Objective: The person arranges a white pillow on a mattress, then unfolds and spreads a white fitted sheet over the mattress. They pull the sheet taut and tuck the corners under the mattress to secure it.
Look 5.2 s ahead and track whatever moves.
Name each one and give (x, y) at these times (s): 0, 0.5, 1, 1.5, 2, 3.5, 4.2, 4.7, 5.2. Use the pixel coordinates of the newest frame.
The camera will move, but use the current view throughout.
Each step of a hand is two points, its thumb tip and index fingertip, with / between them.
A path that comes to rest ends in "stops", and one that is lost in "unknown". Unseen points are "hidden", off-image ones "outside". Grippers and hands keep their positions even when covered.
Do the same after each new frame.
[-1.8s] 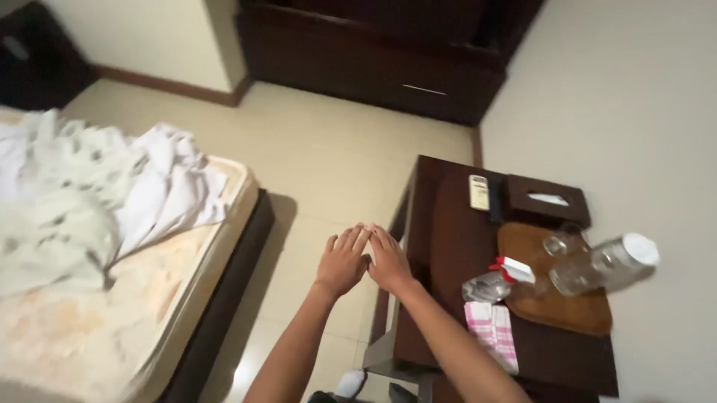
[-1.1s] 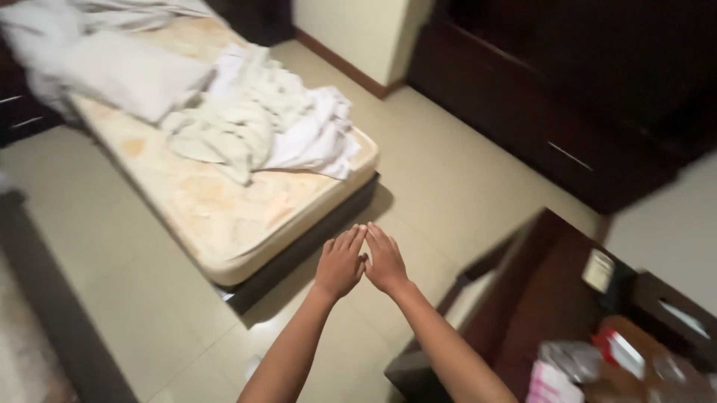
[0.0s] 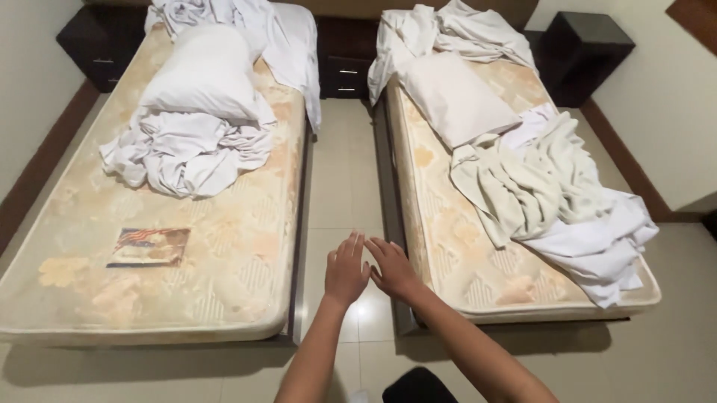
large white pillow: (202, 74) (202, 74) (202, 74) (202, 74) (202, 74) (202, 74) (226, 71) (226, 70) (228, 46)
left hand: (367, 265)/(361, 234) (362, 181)/(358, 153) (379, 126)/(374, 102) (352, 100)/(346, 80) (291, 64)/(281, 45) (257, 88)/(236, 88) (254, 94)/(234, 93) (254, 96)/(234, 95) (251, 74)/(235, 73)
right hand: (370, 268)/(366, 239) (365, 181)/(362, 156) (381, 125)/(380, 100) (354, 98)/(349, 78) (294, 62)/(283, 43) (269, 59)/(256, 50) (237, 73)/(224, 63) (236, 66)/(232, 64) (247, 53)/(250, 55)

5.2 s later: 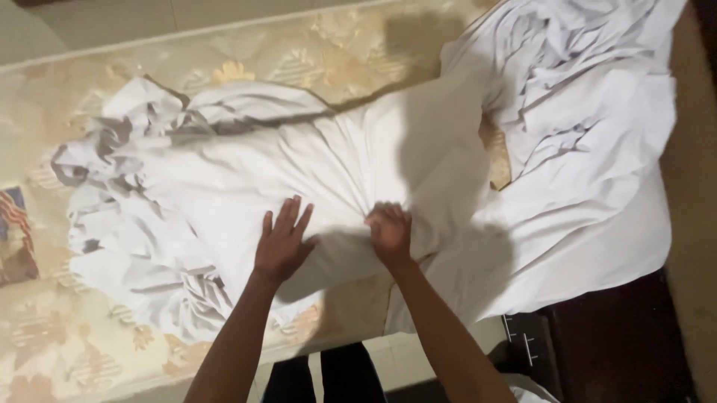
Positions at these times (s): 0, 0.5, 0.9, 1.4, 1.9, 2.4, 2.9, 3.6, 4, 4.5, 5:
large white pillow: (334, 188) (345, 210) (332, 194) (326, 183) (289, 192) (293, 195) (282, 231) (320, 254) (315, 268) (314, 257) (320, 255)
left hand: (318, 241)/(308, 205) (329, 182)/(314, 161) (332, 208)/(320, 177) (312, 235)/(303, 197) (289, 245)/(280, 201) (284, 251)/(275, 208) (273, 245)/(252, 205) (273, 256)/(272, 248) (258, 263)/(251, 245) (282, 246)/(284, 228) (306, 269)/(291, 218)
right hand: (369, 218)/(371, 224) (388, 276)/(386, 274) (356, 186)/(361, 155) (346, 220)/(344, 197) (318, 231)/(321, 198) (350, 187)/(344, 145) (312, 234)/(306, 195) (346, 233)/(338, 237) (346, 231)/(346, 234) (332, 244)/(333, 228) (335, 265)/(337, 218)

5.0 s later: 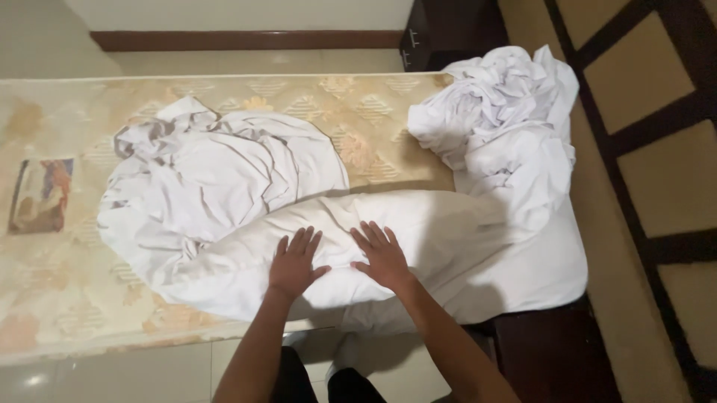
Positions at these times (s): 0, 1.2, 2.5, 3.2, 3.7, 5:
large white pillow: (345, 249) (379, 263) outside outside outside (480, 332)
left hand: (329, 269)/(319, 232) (377, 270)/(391, 263) outside outside outside outside
right hand: (351, 265)/(353, 229) (422, 310)/(424, 279) outside outside outside outside

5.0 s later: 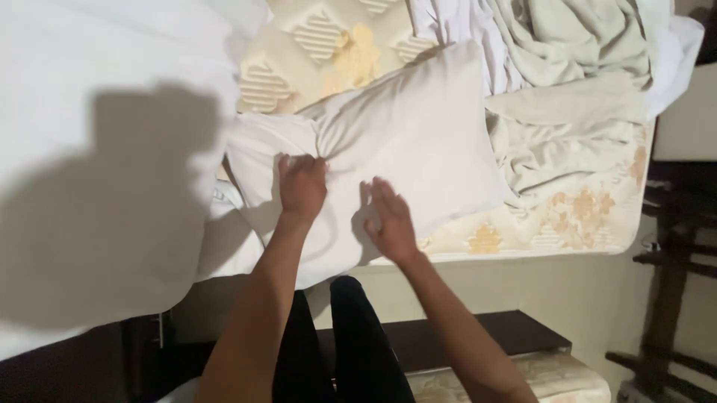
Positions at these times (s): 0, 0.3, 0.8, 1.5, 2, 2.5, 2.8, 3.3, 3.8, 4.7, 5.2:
smaller off-white pillow: (375, 162) (368, 234) (350, 264) (363, 181) outside outside outside outside hidden hidden hidden
left hand: (326, 166)/(323, 169) (332, 272)/(332, 270) (329, 294)/(314, 264) (314, 183)/(312, 179) outside outside outside outside (89, 201)/(22, 233) (48, 372)/outside outside
right hand: (369, 222)/(371, 184) (367, 230)/(369, 192) (361, 288)/(357, 276) (400, 136)/(392, 127) outside outside outside (1, 0)/outside (71, 189)/(8, 221) (28, 372)/outside outside

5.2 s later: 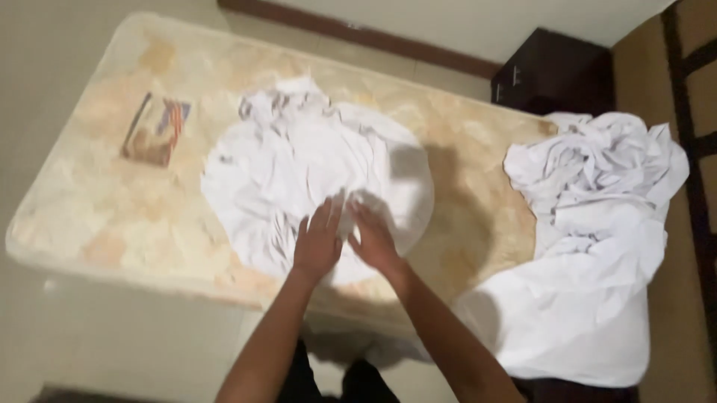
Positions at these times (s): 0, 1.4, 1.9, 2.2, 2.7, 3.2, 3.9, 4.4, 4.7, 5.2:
crumpled white sheet: (316, 179) (350, 130) (338, 163) (350, 156) (354, 160) (356, 153) (346, 149) (341, 157) (338, 161) (330, 163)
left hand: (337, 237)/(338, 201) (324, 167)/(323, 142) (342, 225)/(344, 198) (334, 225)/(337, 206) (334, 192)/(329, 174) (349, 197)/(345, 185) (339, 183)/(339, 167) (353, 192)/(339, 166) (336, 195)/(328, 174) (293, 201)/(286, 187)
right hand: (351, 227)/(349, 199) (349, 214)/(351, 204) (359, 252)/(369, 234) (384, 188)/(415, 172) (337, 218)/(338, 212) (392, 193)/(407, 177) (378, 181)/(379, 181) (353, 218)/(350, 212) (392, 198)/(395, 171) (323, 160)/(306, 141)

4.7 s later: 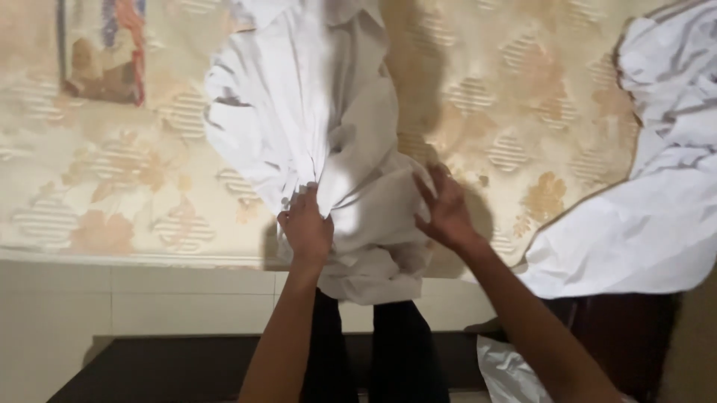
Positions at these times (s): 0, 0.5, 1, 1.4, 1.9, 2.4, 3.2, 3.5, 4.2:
crumpled white sheet: (325, 157) (309, 167) (308, 192) (364, 244) (404, 234) (409, 230) (419, 219) (416, 215) (426, 243)
left hand: (327, 214)/(311, 183) (260, 235)/(245, 215) (314, 235)/(268, 189) (360, 221)/(371, 198) (379, 250)/(378, 193) (390, 247)/(389, 192) (394, 255)/(405, 190) (388, 239)/(402, 184) (374, 243)/(410, 224)
right hand: (417, 213)/(420, 172) (299, 164)/(260, 143) (335, 195)/(318, 172) (414, 270)/(422, 233) (466, 238)/(521, 199) (420, 267)/(447, 211) (412, 238)/(433, 181) (404, 244)/(425, 183) (444, 259)/(433, 228)

